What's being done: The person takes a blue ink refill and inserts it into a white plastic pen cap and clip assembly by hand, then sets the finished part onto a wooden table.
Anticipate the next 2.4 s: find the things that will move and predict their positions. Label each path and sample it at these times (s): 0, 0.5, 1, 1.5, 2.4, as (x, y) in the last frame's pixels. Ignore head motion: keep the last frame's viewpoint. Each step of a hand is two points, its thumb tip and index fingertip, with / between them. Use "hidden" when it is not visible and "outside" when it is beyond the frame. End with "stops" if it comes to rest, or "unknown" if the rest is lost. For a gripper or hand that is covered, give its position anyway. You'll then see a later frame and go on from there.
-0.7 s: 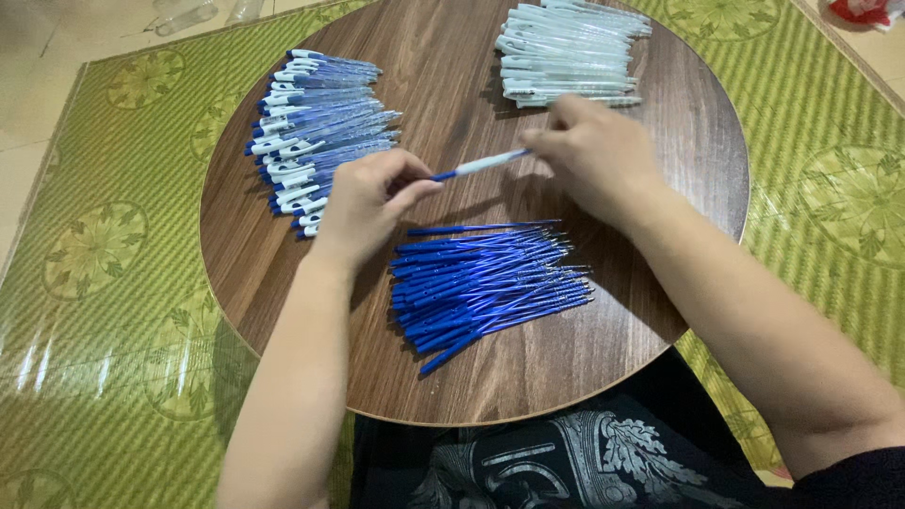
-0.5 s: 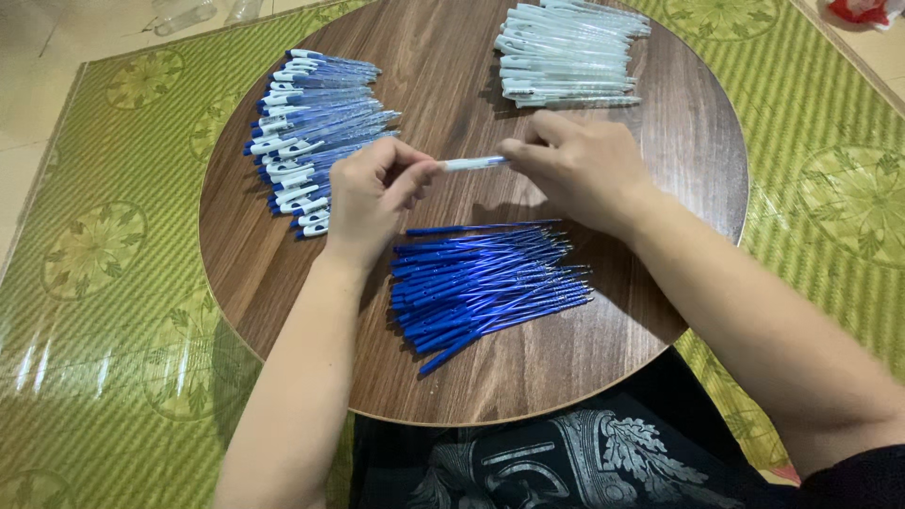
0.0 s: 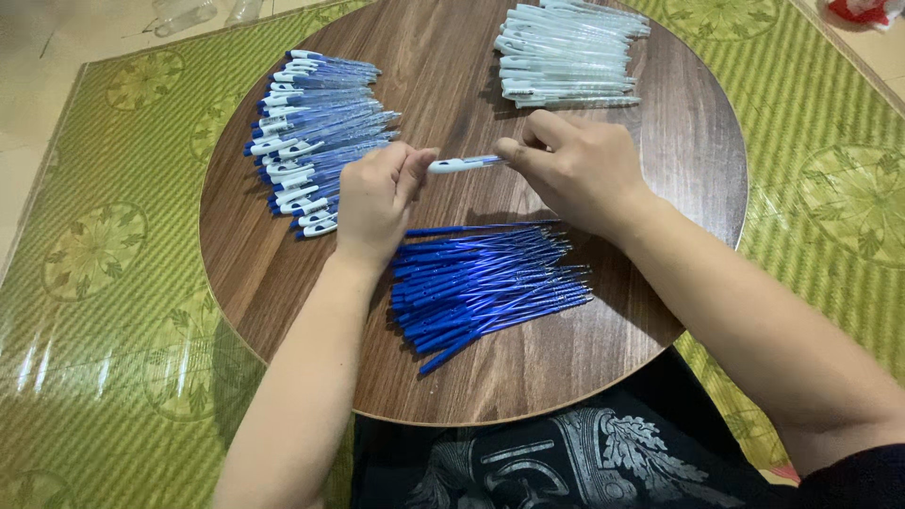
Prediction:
clear pen barrel with white clip: (488, 161) (483, 166) (490, 142) (491, 159) (364, 207)
blue ink refill: (485, 161) (480, 166) (487, 142) (488, 159) (363, 207)
left hand: (436, 149)/(424, 185) (429, 146)/(422, 205) (425, 144)/(426, 166) (433, 149)/(427, 174) (254, 138)/(271, 178)
right hand: (513, 148)/(505, 151) (524, 139)/(495, 139) (515, 142)/(502, 134) (507, 161)/(504, 154) (548, 130)/(542, 103)

